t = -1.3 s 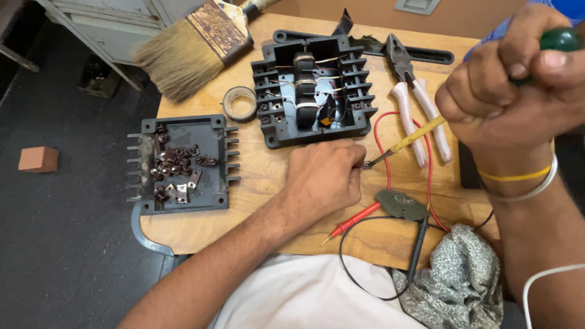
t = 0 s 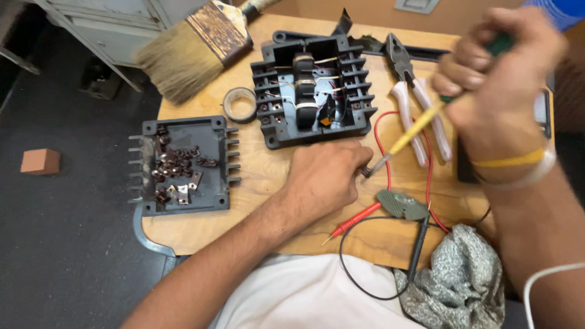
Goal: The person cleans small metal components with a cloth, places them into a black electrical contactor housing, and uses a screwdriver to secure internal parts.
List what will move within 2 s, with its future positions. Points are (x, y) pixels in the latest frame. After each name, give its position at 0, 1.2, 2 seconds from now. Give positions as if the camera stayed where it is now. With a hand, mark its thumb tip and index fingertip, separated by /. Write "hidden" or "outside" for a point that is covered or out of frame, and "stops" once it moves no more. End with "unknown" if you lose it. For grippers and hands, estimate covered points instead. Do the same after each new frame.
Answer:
screwdriver with green handle and yellow shaft: (441, 103) (472, 161) (464, 194)
left hand: (350, 172)/(362, 169) (361, 174)/(361, 164) (369, 211)/(366, 181)
right hand: (506, 15)/(496, 46) (572, 153)/(563, 152) (495, 228)/(527, 216)

